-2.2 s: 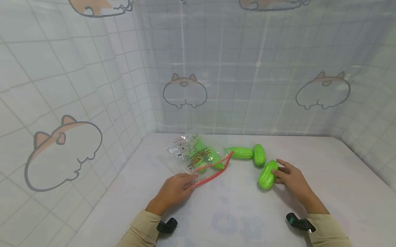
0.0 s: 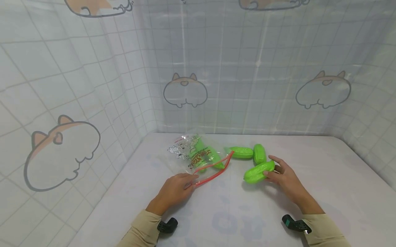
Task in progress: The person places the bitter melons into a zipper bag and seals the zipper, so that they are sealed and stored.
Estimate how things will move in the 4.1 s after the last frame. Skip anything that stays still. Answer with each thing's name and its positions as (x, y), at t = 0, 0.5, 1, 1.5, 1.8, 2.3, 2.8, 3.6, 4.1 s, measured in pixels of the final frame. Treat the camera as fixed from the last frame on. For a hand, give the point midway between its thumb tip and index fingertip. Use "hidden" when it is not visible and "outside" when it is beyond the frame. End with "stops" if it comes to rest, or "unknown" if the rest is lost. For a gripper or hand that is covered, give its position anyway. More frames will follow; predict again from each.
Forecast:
green bitter melon: (259, 172) (257, 171) (251, 171) (246, 172) (244, 172) (239, 171) (235, 169) (227, 169) (223, 168)
right hand: (260, 165) (257, 165) (249, 168) (246, 169) (242, 172) (237, 171) (233, 170) (225, 172) (220, 171)

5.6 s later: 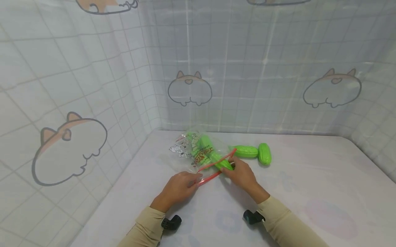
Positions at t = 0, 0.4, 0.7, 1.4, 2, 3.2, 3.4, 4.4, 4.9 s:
right hand: (217, 168) (220, 169) (220, 169) (222, 169) (219, 169) (216, 173) stops

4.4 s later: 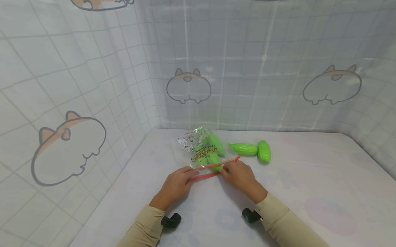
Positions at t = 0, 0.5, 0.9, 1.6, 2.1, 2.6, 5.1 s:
right hand: (216, 175) (216, 174) (214, 175) (211, 176) (211, 175) (226, 169) unknown

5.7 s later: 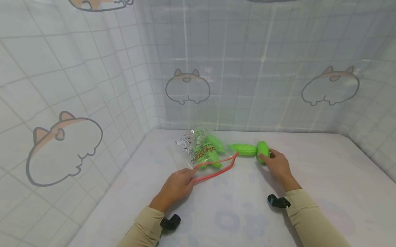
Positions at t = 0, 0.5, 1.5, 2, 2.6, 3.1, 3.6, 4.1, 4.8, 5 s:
green bitter melon: (262, 152) (265, 152) (265, 157) (266, 160) (263, 162) (259, 165) (254, 169) (254, 171) (250, 175) (248, 176)
right hand: (259, 153) (262, 153) (262, 158) (263, 160) (259, 163) (256, 166) (253, 169) (252, 172) (249, 176) (247, 177)

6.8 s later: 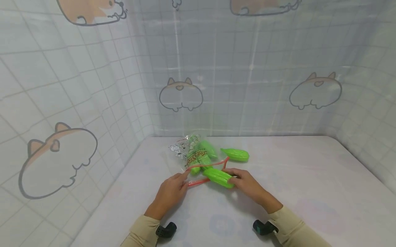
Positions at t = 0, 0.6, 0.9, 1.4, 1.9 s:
green bitter melon: (220, 177) (213, 179) (210, 178) (207, 177) (205, 177)
right hand: (217, 178) (211, 178) (207, 179) (204, 179) (201, 179)

